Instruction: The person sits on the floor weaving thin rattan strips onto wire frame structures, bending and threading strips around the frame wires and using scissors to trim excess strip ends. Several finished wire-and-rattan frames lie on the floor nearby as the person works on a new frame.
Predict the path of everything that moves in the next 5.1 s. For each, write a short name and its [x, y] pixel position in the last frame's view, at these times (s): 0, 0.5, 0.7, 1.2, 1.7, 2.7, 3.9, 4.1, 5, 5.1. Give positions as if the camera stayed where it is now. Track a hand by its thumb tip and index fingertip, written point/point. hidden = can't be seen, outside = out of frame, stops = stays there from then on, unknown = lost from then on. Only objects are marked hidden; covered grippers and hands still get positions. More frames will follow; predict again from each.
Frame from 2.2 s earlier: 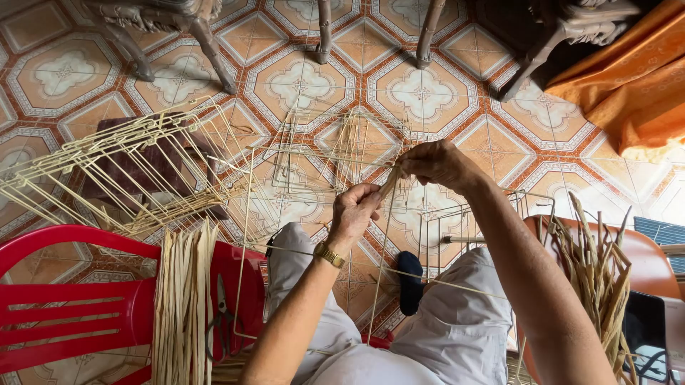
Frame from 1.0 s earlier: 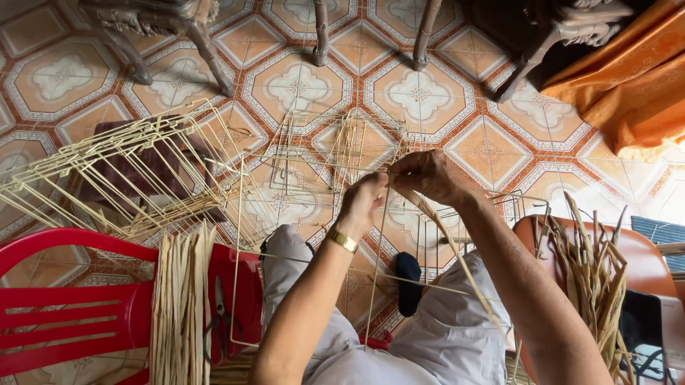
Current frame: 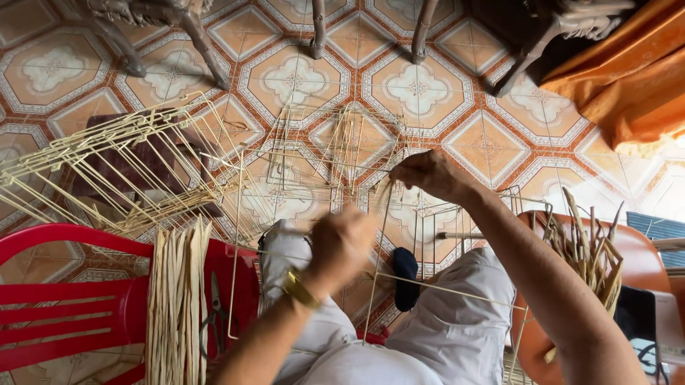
rectangular wire frame with crossbars: [377, 274] [378, 271] [376, 272] [376, 276] [385, 268] [372, 248] [354, 224] [359, 219] [364, 223] [367, 221]
flat tan rattan strip: [379, 198] [409, 234] [427, 251] [373, 205] [398, 222] [380, 197] [400, 240] [410, 219] [394, 242] [396, 244]
left hand: [374, 219]/[369, 229] [369, 190]/[375, 190] [387, 181]/[392, 196] [376, 213]/[360, 227] [404, 245]/[400, 231] [388, 201]/[374, 207] [390, 266]/[381, 270] [403, 226]/[391, 240] [375, 261]/[366, 261] [374, 263]/[368, 264]
right hand: [393, 175]/[391, 179] [393, 191]/[390, 181] [392, 190]/[387, 182] [391, 177]/[387, 167] [394, 200]/[386, 189] [412, 177]/[397, 176] [416, 228]/[427, 223] [415, 224]/[439, 227] [427, 225]/[420, 213] [418, 228]/[415, 220]

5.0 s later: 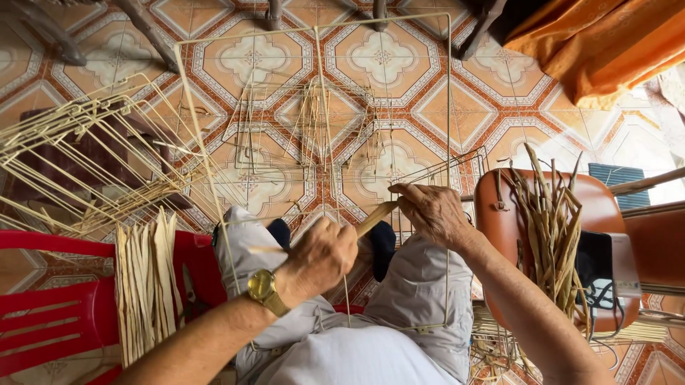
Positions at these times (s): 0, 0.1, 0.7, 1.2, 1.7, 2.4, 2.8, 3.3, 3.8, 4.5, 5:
rectangular wire frame with crossbars: [336, 205] [339, 203] [344, 203] [344, 206] [348, 200] [348, 198] [349, 198] [352, 198] [356, 199] stops
flat tan rattan strip: [368, 222] [371, 224] [390, 191] [366, 217] [376, 192] [363, 209] [365, 196] [376, 192] [359, 214] [369, 193] [356, 212]
left hand: [351, 244]/[342, 244] [350, 246]/[344, 247] [392, 185]/[380, 193] [350, 235]/[345, 236] [369, 165]/[381, 160] [347, 223]/[340, 229] [362, 215]/[355, 207] [371, 183]/[361, 177] [350, 238]/[346, 232] [360, 185]/[365, 189] [359, 237]/[347, 229]
right hand: [401, 203]/[393, 190] [392, 206]/[389, 198] [390, 194]/[410, 204] [384, 206]/[389, 202] [381, 197]/[401, 203] [392, 188]/[386, 185] [369, 202]/[394, 199] [379, 204]/[383, 194] [370, 206]/[376, 198] [377, 204]/[376, 196] [369, 203]/[364, 200]

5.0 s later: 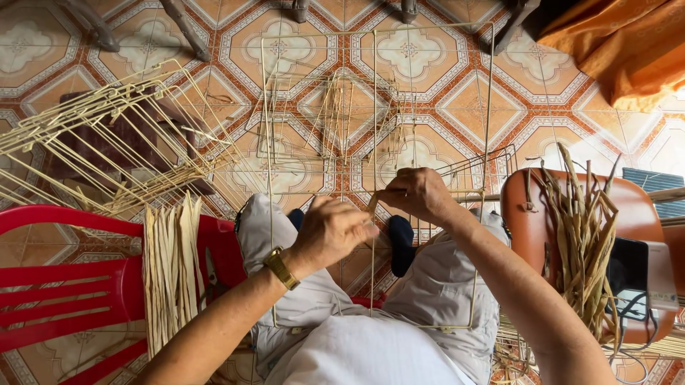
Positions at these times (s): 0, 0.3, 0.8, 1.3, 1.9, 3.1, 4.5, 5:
flat tan rattan strip: [371, 205] [368, 195] [370, 188] [361, 199] [365, 177] [354, 195] [349, 192] [341, 186]
left hand: [374, 230]/[362, 221] [362, 201]/[354, 199] [369, 187]/[359, 191] [354, 214]/[354, 208] [361, 174]/[340, 192] [344, 205]/[349, 198] [337, 202]/[335, 202] [335, 171]/[326, 168]
right hand: [385, 197]/[380, 195] [380, 195]/[391, 197] [382, 200]/[379, 195] [382, 197]/[379, 175] [366, 193]/[375, 184] [358, 198]/[362, 191] [362, 192]/[357, 184] [352, 193]/[370, 195]

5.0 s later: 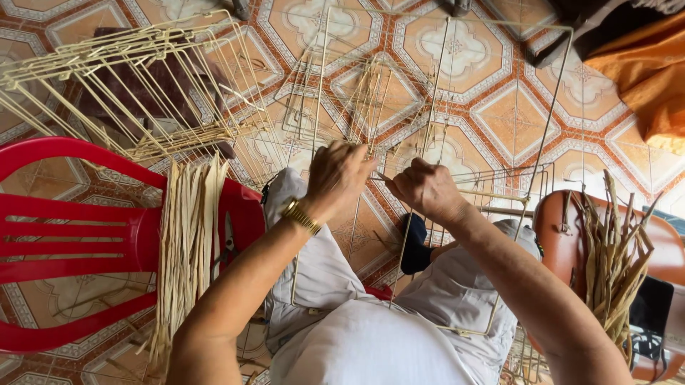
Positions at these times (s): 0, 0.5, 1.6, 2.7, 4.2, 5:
flat tan rattan strip: [379, 175] [385, 175] [393, 178] hidden hidden hidden
long pale rattan strip: hidden hidden [168, 198] [306, 184] [306, 186] [367, 186]
left hand: [377, 159]/[367, 155] [386, 176]/[385, 147] [172, 235]/[171, 233] [293, 185]/[290, 183] [368, 195]/[371, 188] [374, 195]/[384, 181]
right hand: [389, 184]/[407, 189] [395, 183]/[394, 177] [402, 183]/[399, 178] [388, 191]/[385, 184] stops

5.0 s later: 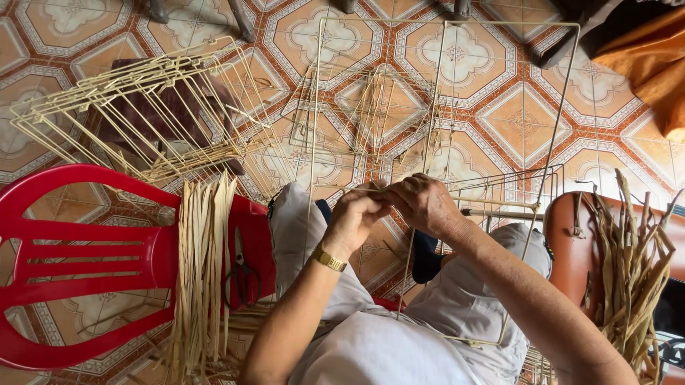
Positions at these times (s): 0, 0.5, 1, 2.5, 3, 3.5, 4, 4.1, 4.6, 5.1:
long pale rattan strip: [369, 191] [399, 123] [368, 114] [307, 125] [338, 188] [368, 180] [344, 143] [339, 144] [347, 212] [352, 127]
left hand: [377, 201]/[386, 186] [383, 179]/[375, 163] [351, 199]/[343, 188] [375, 181]/[378, 183] [372, 203]/[372, 197] [368, 174]/[356, 172] [358, 157]/[363, 156] [359, 176]/[364, 177] [329, 174]/[338, 171] [372, 157]/[357, 133]
right hand: [390, 198]/[388, 192] [389, 199]/[390, 189] [388, 192]/[391, 190] [457, 167]/[461, 152] [385, 186]/[384, 186] [379, 186]/[393, 192] [381, 194]/[385, 192] [393, 192]/[390, 190] [368, 190]/[392, 194] [369, 191]/[377, 186]

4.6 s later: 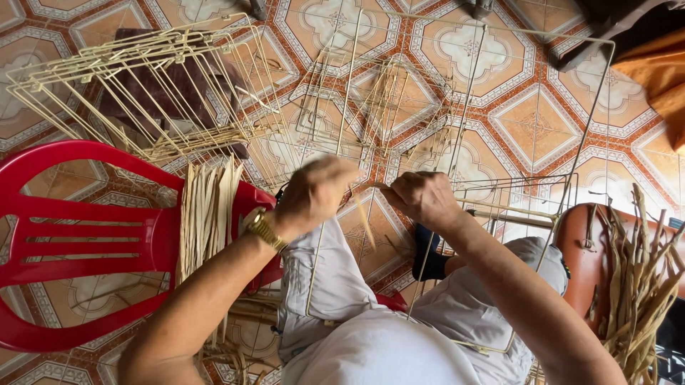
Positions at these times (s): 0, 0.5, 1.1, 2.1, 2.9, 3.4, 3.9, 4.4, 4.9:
long pale rattan strip: [361, 212] [371, 125] [358, 236] [348, 206] [360, 152] [341, 189] [335, 200] [372, 134] [334, 200]
left hand: [348, 173]/[357, 170] [390, 157]/[376, 131] [348, 192]/[353, 193] [333, 228]/[311, 243] [368, 177]/[369, 138] [333, 183]/[337, 189] [317, 158]/[320, 148] [342, 167]/[330, 176] [327, 221]/[315, 232]
right hand: [382, 190]/[407, 196] [383, 191]/[392, 187] [374, 191]/[399, 200] [370, 186]/[384, 194] [377, 192]/[375, 189] [367, 184]/[358, 186] [348, 186]/[364, 198] [356, 185]/[352, 180] [335, 182]/[360, 192]

